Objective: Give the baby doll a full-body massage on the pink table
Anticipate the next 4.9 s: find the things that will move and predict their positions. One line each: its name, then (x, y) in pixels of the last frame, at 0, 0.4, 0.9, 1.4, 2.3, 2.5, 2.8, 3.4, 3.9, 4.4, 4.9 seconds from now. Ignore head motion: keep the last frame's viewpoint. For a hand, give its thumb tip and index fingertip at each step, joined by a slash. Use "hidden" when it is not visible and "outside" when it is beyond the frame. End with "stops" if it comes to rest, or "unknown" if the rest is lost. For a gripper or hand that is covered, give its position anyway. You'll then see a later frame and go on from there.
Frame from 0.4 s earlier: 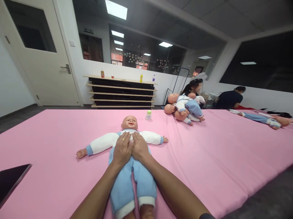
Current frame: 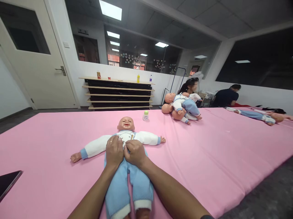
left hand: (120, 139)/(122, 136) (125, 144)/(127, 135) (130, 142)/(133, 137) (124, 139)/(125, 138) (124, 141)/(126, 138) (122, 141)/(124, 143) (126, 142)/(129, 142) (122, 140)/(123, 142) (126, 141)/(128, 136) (122, 141)/(124, 144) (126, 141)/(128, 137)
right hand: (126, 147)/(125, 148) (123, 147)/(119, 139) (133, 140)/(132, 135) (132, 140)/(131, 136) (128, 143)/(126, 137) (131, 141)/(130, 140) (126, 145)/(123, 144) (131, 141)/(131, 140) (127, 143)/(125, 137) (130, 142)/(129, 143) (129, 142)/(128, 135)

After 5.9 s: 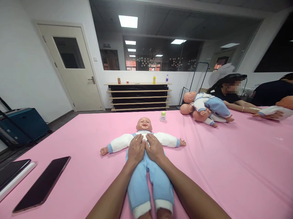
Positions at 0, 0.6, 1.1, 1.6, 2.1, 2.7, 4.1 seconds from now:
left hand: (143, 140)/(145, 136) (142, 142)/(145, 144) (141, 142)/(144, 137) (142, 141)/(143, 144) (142, 141)/(144, 137) (144, 141)/(147, 140) (141, 142)/(143, 143)
right hand: (147, 142)/(145, 135) (148, 142)/(145, 143) (148, 141)/(146, 137) (147, 142)/(145, 142) (150, 140)/(150, 139) (147, 142)/(143, 139) (150, 141)/(148, 142)

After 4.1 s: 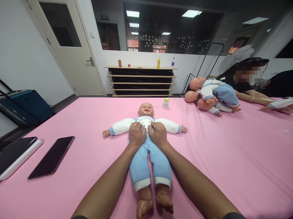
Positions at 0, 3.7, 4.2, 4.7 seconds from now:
right hand: (151, 126)/(149, 127) (151, 129)/(153, 119) unknown

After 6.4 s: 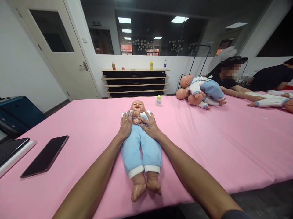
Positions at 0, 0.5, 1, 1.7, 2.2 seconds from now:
left hand: (130, 118)/(132, 111) (109, 120)/(102, 119) (129, 117)/(132, 112) (111, 119)/(103, 113) (125, 117)/(127, 110)

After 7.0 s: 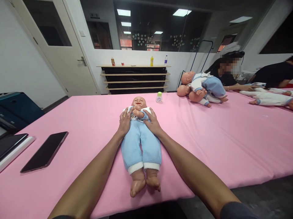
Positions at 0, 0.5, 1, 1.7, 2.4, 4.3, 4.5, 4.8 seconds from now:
left hand: (129, 114)/(132, 108) (124, 114)/(119, 107) (113, 113)/(99, 110) (131, 112)/(128, 108) (117, 116)/(112, 109) unknown
right hand: (145, 120)/(144, 110) (151, 116)/(154, 107) (167, 111)/(176, 106) (147, 110)/(150, 106) (163, 112)/(168, 104) unknown

